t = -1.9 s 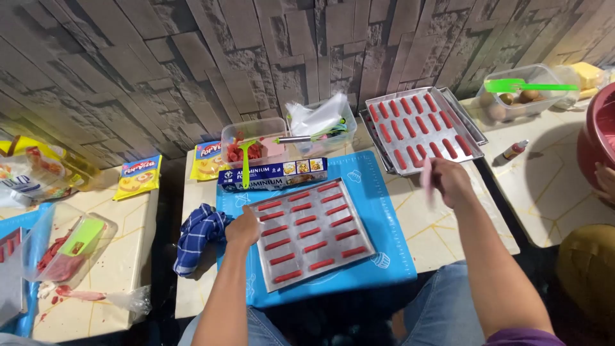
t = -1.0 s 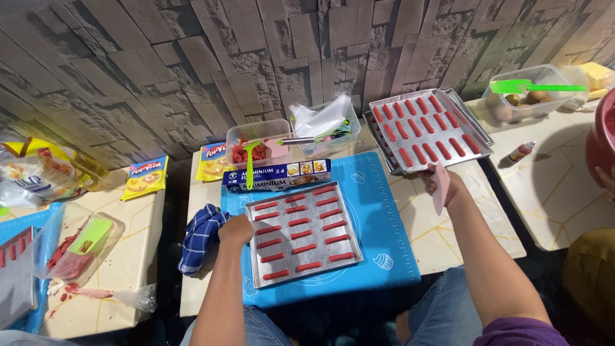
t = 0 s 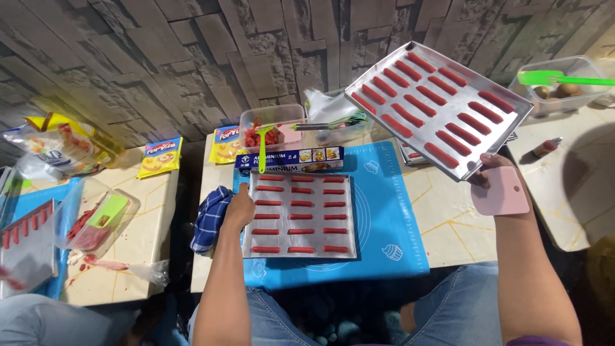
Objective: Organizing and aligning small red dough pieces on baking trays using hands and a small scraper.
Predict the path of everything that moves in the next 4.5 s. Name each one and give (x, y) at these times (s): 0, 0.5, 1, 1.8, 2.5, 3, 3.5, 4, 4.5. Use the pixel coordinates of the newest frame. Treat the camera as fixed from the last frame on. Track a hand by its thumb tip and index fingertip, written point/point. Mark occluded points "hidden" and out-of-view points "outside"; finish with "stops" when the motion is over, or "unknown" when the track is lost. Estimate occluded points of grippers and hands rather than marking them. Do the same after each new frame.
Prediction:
metal baking tray with red dough sticks: (300, 215) (237, 219) (236, 222) stops
metal baking tray with red dough sticks: (438, 109) (438, 105) (393, 162) (369, 208) (366, 210) (380, 213) stops
pink plastic dough scraper: (500, 191) (498, 193) (496, 214) (461, 217) (400, 179) (361, 199) (351, 196) stops
left hand: (250, 201)/(249, 187) (183, 205)/(182, 191) (192, 205)/(174, 193) (255, 204)/(263, 198) (312, 222)/(306, 216) (320, 231)/(314, 215) (316, 232)/(313, 204) stops
right hand: (477, 157)/(465, 127) (475, 161)/(479, 157) (459, 191)/(464, 190) (431, 204)/(432, 213) (403, 179)/(405, 171) (362, 202)/(368, 192) (356, 203)/(359, 198) (351, 207)/(354, 206) (352, 204)/(358, 204)

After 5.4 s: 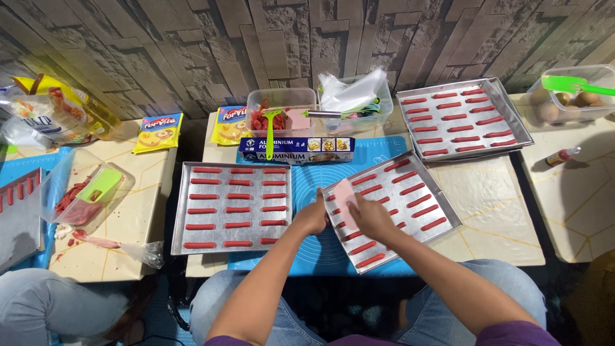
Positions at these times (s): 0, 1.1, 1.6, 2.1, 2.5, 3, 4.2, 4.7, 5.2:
metal baking tray with red dough sticks: (389, 210) (388, 210) (388, 211) (388, 212) (387, 211) (387, 211) (375, 197) stops
pink plastic dough scraper: (345, 200) (349, 187) (356, 192) (358, 192) (372, 220) (370, 231) (364, 217) (369, 199) (367, 215)
left hand: (325, 224)/(320, 190) (322, 219)/(320, 197) (325, 228)/(321, 206) (328, 226)/(320, 203) (330, 215)/(315, 198) (332, 213)/(325, 202) (318, 205)/(310, 194) (317, 205)/(309, 191) (322, 216)/(312, 197)
right hand: (346, 207)/(353, 200) (352, 199)/(356, 193) (360, 202)/(364, 195) (360, 202)/(367, 195) (377, 230)/(381, 224) (369, 237)/(376, 236) (367, 223)/(374, 221) (387, 208)/(367, 198) (376, 226)/(367, 204)

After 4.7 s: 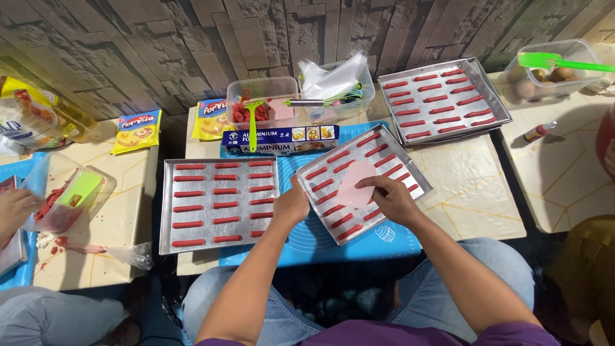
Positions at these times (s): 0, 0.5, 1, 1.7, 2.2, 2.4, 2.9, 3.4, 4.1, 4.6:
pink plastic dough scraper: (357, 185) (356, 200) (351, 205) (349, 204) (331, 217) (329, 220) (328, 221) (331, 221) (367, 156) (356, 158)
left hand: (306, 194)/(297, 180) (312, 204)/(300, 186) (316, 207)/(301, 184) (318, 204)/(302, 182) (307, 200)/(298, 190) (310, 199)/(302, 191) (317, 199)/(298, 173) (319, 202)/(298, 175) (311, 199)/(296, 185) (316, 199)/(304, 177)
right hand: (374, 192)/(355, 184) (366, 210)/(356, 190) (362, 217)/(355, 200) (355, 216)/(353, 206) (338, 224)/(339, 211) (336, 229)/(335, 214) (336, 228)/(336, 214) (337, 224)/(337, 212) (372, 161)/(375, 155) (357, 167)/(360, 165)

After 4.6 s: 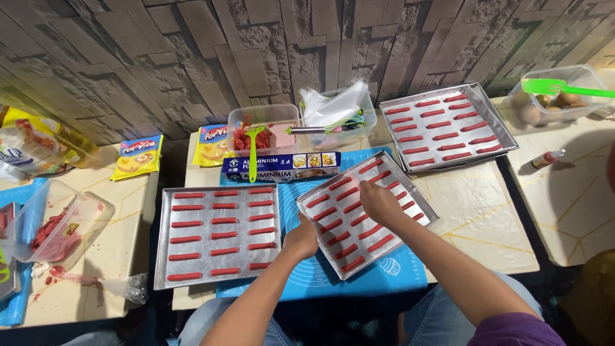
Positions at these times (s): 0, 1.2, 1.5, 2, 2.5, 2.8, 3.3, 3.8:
pink plastic dough scraper: (359, 186) (370, 196) (369, 191) (343, 203) (342, 201) (340, 198) (334, 194) (337, 192)
right hand: (360, 196)/(364, 194) (374, 204)/(380, 203) (377, 203)/(381, 199) (349, 215)/(355, 211) (348, 210)/(354, 209) (345, 207)/(351, 206) (337, 201)/(343, 197) (341, 199)/(347, 198)

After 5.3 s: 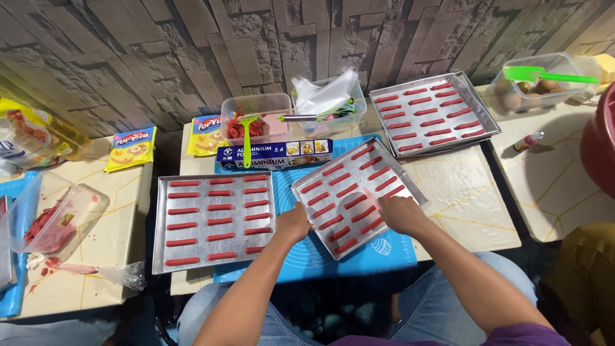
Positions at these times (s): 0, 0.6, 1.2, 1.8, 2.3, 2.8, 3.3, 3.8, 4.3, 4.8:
pink plastic dough scraper: (373, 201) (357, 215) (349, 215) (349, 212) (347, 212) (396, 178) (383, 197) (381, 190) (382, 188) (380, 177)
right hand: (380, 211)/(382, 209) (367, 222)/(370, 218) (357, 227)/(359, 219) (356, 222)/(361, 217) (354, 223)/(358, 218) (401, 189)/(409, 186) (387, 203)/(392, 196) (384, 199)/(389, 193) (383, 197)/(389, 191) (382, 185)/(388, 176)

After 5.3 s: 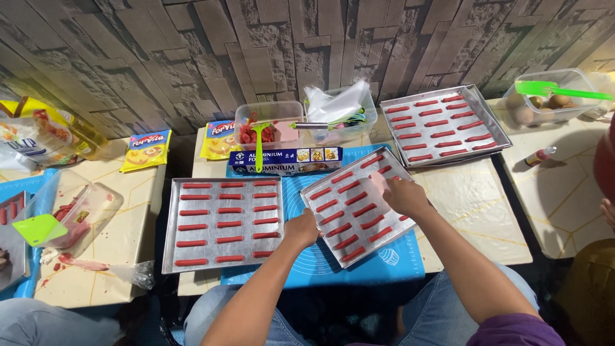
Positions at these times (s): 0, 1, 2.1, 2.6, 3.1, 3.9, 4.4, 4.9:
pink plastic dough scraper: (380, 185) (375, 173) (396, 168) (372, 173) (366, 171) (383, 153) (394, 154) (390, 158)
right hand: (384, 192)/(388, 186) (378, 181)/(383, 174) (392, 172)/(385, 164) (376, 178)/(381, 170) (368, 178)/(372, 168) (387, 164)/(389, 157) (400, 167)/(404, 164) (397, 165)/(400, 168)

